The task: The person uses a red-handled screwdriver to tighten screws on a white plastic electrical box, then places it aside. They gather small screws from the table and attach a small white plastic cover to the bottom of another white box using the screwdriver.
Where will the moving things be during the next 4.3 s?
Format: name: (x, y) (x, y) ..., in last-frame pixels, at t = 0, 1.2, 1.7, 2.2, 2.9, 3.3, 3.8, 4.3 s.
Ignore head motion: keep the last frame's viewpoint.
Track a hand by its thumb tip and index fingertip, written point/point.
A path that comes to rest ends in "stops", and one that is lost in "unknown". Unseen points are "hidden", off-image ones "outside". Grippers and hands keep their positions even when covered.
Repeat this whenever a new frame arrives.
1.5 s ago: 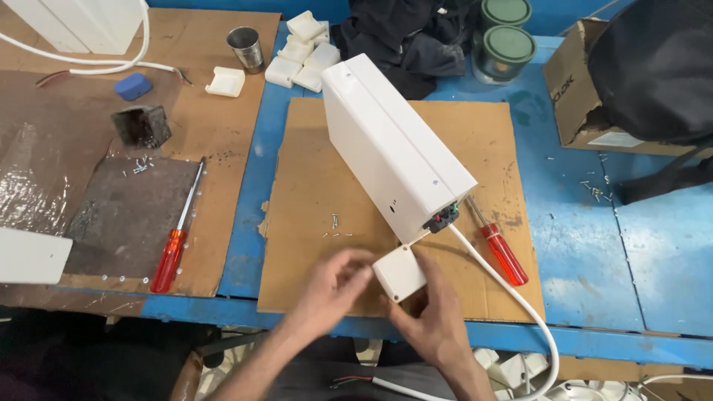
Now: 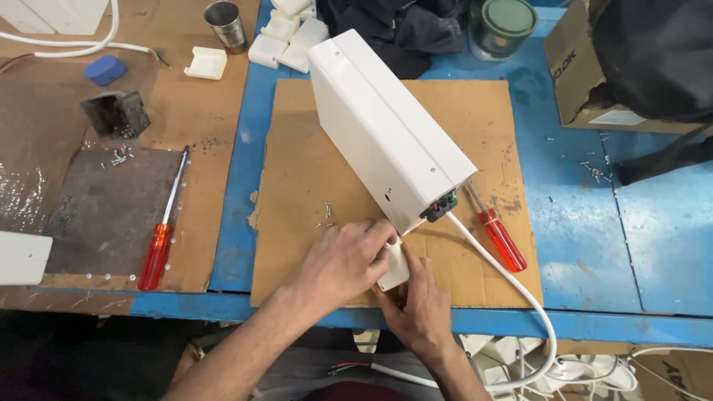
small white plastic cover: (392, 265) (394, 264) (371, 284) (364, 261) stops
left hand: (383, 252)/(383, 238) (382, 243)/(382, 226) (376, 270)/(382, 258) (318, 216)/(318, 206) (322, 209)/(318, 203) (317, 210)/(310, 206) (313, 216)/(312, 210) (329, 202)/(328, 200)
right hand: (378, 292)/(405, 245) (380, 289)/(412, 244) (362, 309)/(387, 247) (344, 285)/(383, 234) (345, 283)/(382, 232) stops

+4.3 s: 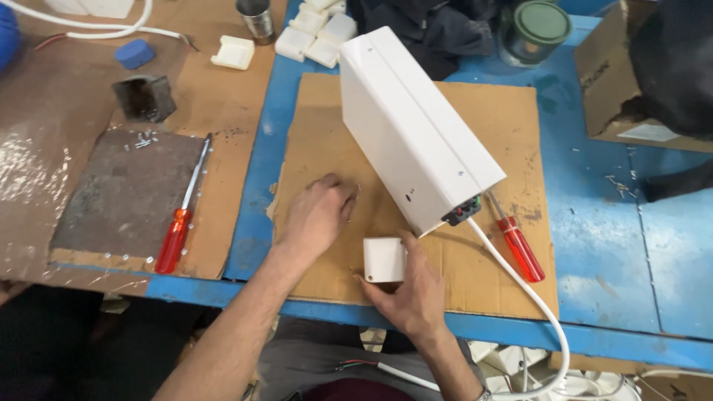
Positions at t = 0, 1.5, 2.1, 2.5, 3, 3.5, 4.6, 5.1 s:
left hand: (351, 201)/(350, 199) (357, 217)/(349, 209) (370, 269)/(371, 265) (376, 282)/(376, 274) (375, 286)/(373, 275) (371, 275)/(367, 252) stops

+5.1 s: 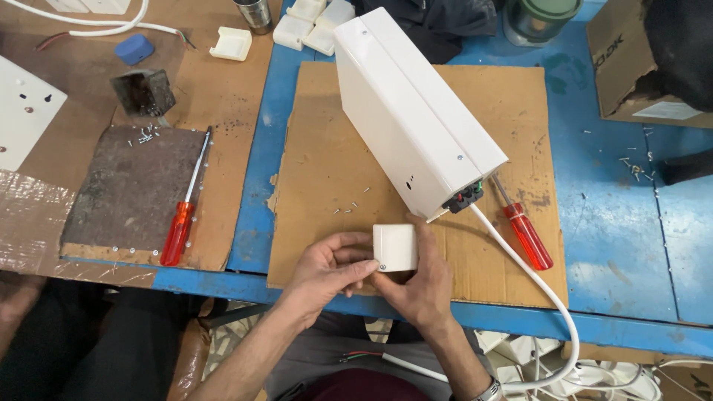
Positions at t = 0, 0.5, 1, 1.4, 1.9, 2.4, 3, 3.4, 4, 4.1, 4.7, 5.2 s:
small white plastic cover: (396, 247) (385, 243) (390, 231) (367, 243) (350, 248) (397, 227) (406, 242) (402, 246) (401, 246) (401, 247) (403, 247) (407, 244)
small metal screw: (382, 266) hidden hidden hidden hidden hidden (329, 220) hidden hidden hidden hidden hidden
left hand: (372, 264)/(372, 241) (357, 249)/(356, 228) (333, 229)/(353, 225) (330, 232)/(352, 229) (327, 230)/(353, 227) (331, 236)/(354, 223) (325, 224)/(336, 209) (283, 156)/(273, 134) (319, 212)/(320, 195) (325, 216)/(326, 201) (338, 215)/(331, 213) (359, 226)/(360, 214)
right hand: (372, 269)/(414, 215) (406, 241)/(402, 224) (403, 246)/(400, 228) (387, 272)/(381, 246) (368, 290)/(350, 264) (414, 246)/(412, 231) (437, 251)/(427, 245) (430, 254)/(422, 248) (429, 255)/(421, 250) (430, 255)/(422, 249) (433, 255)/(423, 250) (439, 252)/(428, 248)

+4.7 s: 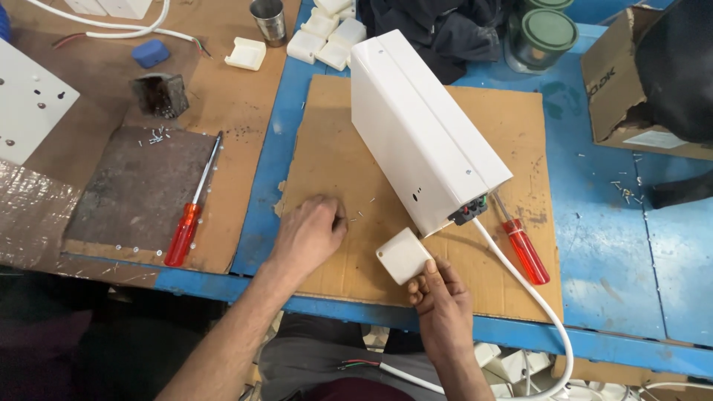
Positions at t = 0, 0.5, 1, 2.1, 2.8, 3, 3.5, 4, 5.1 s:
small white plastic cover: (403, 255) (407, 253) (409, 252) (419, 248) (418, 249) (416, 249) (412, 254) (412, 255) (461, 270)
left hand: (341, 221)/(334, 219) (362, 233)/(363, 221) (386, 253)/(386, 247) (362, 240)/(366, 230) (368, 258)/(372, 248) (369, 250)/(367, 241) (394, 251)/(388, 246) (394, 257)/(389, 251) (396, 260)/(396, 255)
right hand: (432, 264)/(423, 259) (438, 262)/(427, 257) (438, 260)/(423, 255) (449, 256)/(435, 253) (452, 256)/(436, 254) (450, 255)/(436, 254) (444, 259)/(432, 258) (443, 257)/(430, 259) (497, 277)/(483, 275)

